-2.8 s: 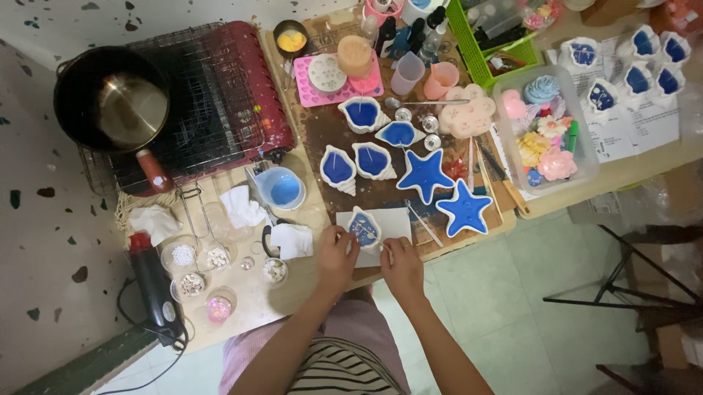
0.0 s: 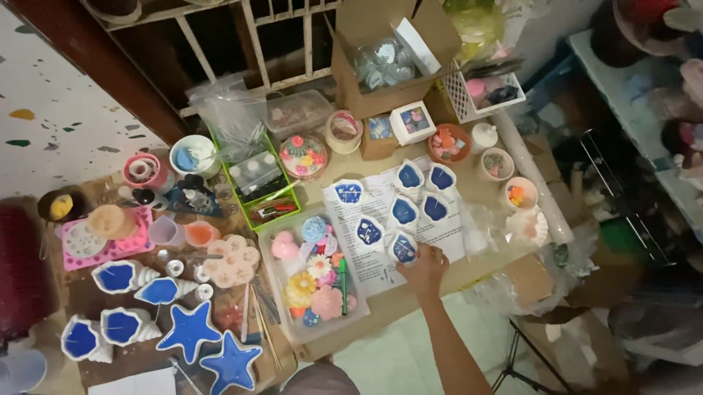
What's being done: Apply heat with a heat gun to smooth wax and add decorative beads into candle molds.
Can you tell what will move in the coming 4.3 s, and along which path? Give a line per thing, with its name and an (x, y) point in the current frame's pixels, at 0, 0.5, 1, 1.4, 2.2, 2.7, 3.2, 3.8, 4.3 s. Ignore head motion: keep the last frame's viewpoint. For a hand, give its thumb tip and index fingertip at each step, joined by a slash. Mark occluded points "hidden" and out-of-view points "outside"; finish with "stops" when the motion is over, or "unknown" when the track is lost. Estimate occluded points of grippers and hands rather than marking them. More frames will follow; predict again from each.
shell candle with blue wax and bead decorations: (403, 248) (398, 242) (420, 264) (397, 297) (402, 246) stops
small white decorative bead: hidden hidden hidden hidden hidden hidden hidden (289, 369) (424, 265)
right hand: (397, 266)/(414, 248) (391, 261)/(410, 244) (417, 282)/(441, 266) (400, 316)/(415, 291) (392, 261)/(399, 247) (382, 255)/(383, 246) (381, 249)/(381, 246) (314, 345)/(315, 337) (416, 263)/(420, 260)

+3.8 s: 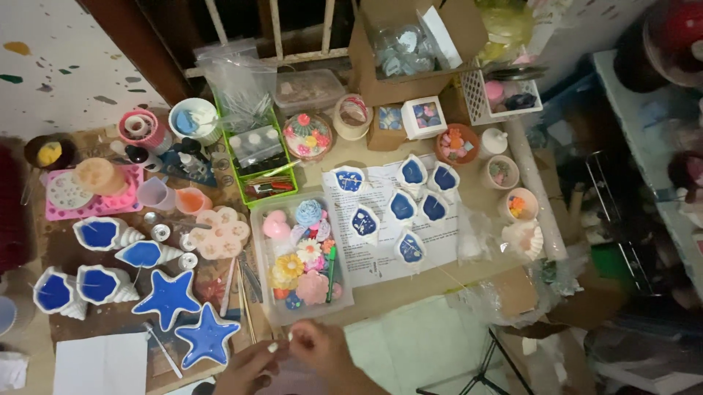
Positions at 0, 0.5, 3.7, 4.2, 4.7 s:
small white decorative bead: (272, 347) (429, 272) hidden hidden (431, 364)
left hand: (266, 352)/(278, 344) (207, 354)/(219, 349) outside unknown
right hand: (300, 333)/(303, 325) (421, 268)/(426, 265) unknown

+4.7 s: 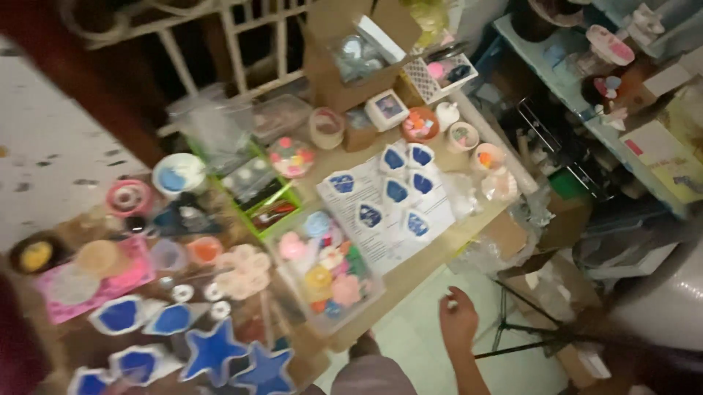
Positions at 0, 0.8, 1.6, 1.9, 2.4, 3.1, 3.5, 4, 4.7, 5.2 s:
shell candle with blue wax and bead decorations: (416, 224) (415, 217) (404, 220) stops
small white decorative bead: (451, 304) hidden (379, 243) (367, 281) (387, 279) (412, 276) (414, 230) (414, 224) (409, 210) (405, 211)
left hand: (192, 387)/(194, 378) (410, 210)/(410, 206) (379, 248)/(376, 237) (367, 285)/(361, 276) (359, 292)/(354, 284) (411, 284)/(413, 296) (384, 291)/(391, 291) (340, 343)/(347, 338) (333, 363)/(341, 355) (328, 369)/(338, 359)
right hand: (443, 297)/(449, 288) (423, 239)/(436, 208) (409, 234)/(407, 210) (407, 230)/(404, 211) (417, 224)/(414, 203) (423, 275)/(419, 267) (418, 248)/(418, 243) (418, 241)/(417, 234) (409, 210)/(405, 205) (403, 211)/(403, 206)

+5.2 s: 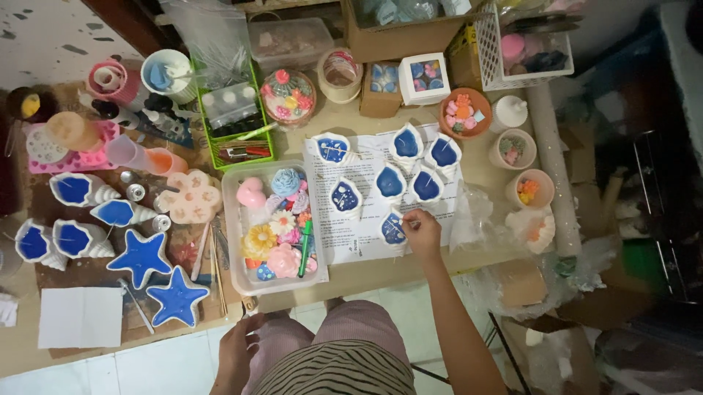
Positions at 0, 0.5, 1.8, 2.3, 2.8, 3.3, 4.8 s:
shell candle with plain blue wax: (390, 182) (390, 182) (390, 182) (390, 182) (383, 189) (384, 183) outside
small white decorative bead: (405, 223) (405, 223) (432, 228) (433, 232) hidden hidden hidden
left hand: (244, 321)/(260, 317) (244, 321)/(260, 319) (240, 316)/(255, 310) (239, 308)/(255, 299) (201, 350)/(219, 340) outside outside
right hand: (403, 221)/(406, 216) (401, 223)/(404, 220) (432, 231)/(434, 231) (434, 234)/(431, 231) (375, 209)/(396, 187) (388, 199)/(405, 167) (64, 328)/(83, 297)

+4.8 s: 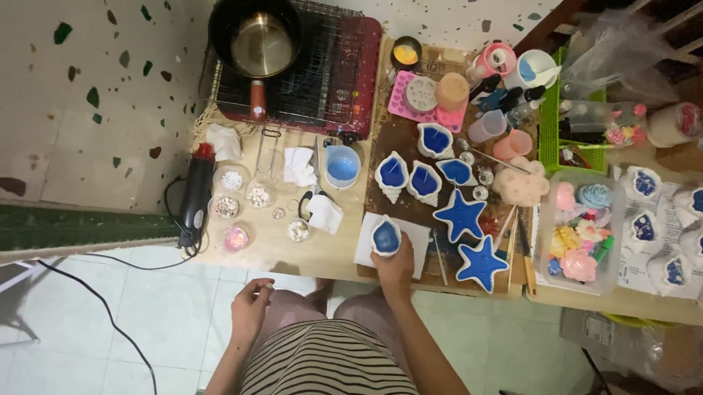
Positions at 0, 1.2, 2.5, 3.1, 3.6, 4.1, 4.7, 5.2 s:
black heat gun with red nozzle: (198, 195) (197, 179) (307, 347) (374, 349) (396, 314) (423, 289) (421, 303) (423, 294)
left hand: (268, 288)/(272, 283) (210, 191)/(186, 177) (277, 336)/(300, 328) (384, 360)/(386, 351) (394, 382)/(407, 360) (340, 305)/(347, 296) (377, 244)/(374, 233) (384, 237)/(389, 223)
right hand: (372, 253)/(398, 231) (445, 317)/(471, 309) (347, 335)/(337, 300) (354, 337)/(358, 302) (400, 324)/(407, 291) (422, 305)/(445, 290) (414, 318)/(437, 304) (415, 310)/(439, 296)

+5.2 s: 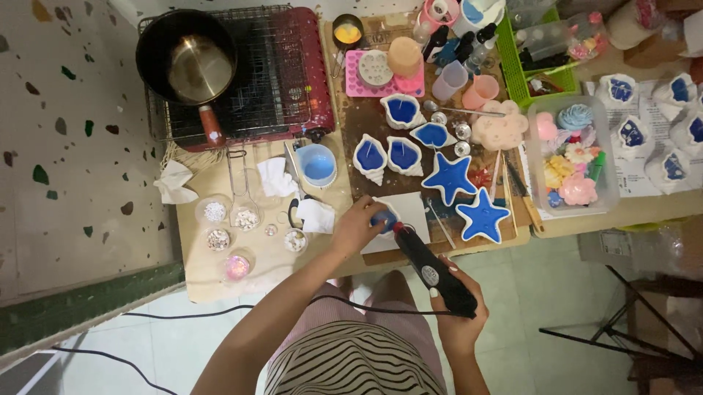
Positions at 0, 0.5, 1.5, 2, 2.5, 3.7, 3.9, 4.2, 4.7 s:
black heat gun with red nozzle: (435, 271) (430, 264) (417, 242) (395, 220) (390, 217) (417, 264) (411, 270) (406, 276) (403, 275)
left hand: (382, 224)/(383, 209) (381, 220)/(381, 214) (303, 234)/(306, 227) (270, 241)/(274, 230) (264, 245)/(268, 233) (283, 248)/(283, 248) (284, 250)/(282, 250) (289, 247)/(289, 238) (286, 245)/(281, 242)
right hand: (432, 287)/(450, 267) (426, 281)/(444, 259) (418, 255)/(442, 236) (399, 225)/(415, 201) (392, 220)/(405, 199) (417, 282)/(439, 263) (412, 289)/(436, 273) (404, 295)/(428, 279) (400, 293)/(424, 279)

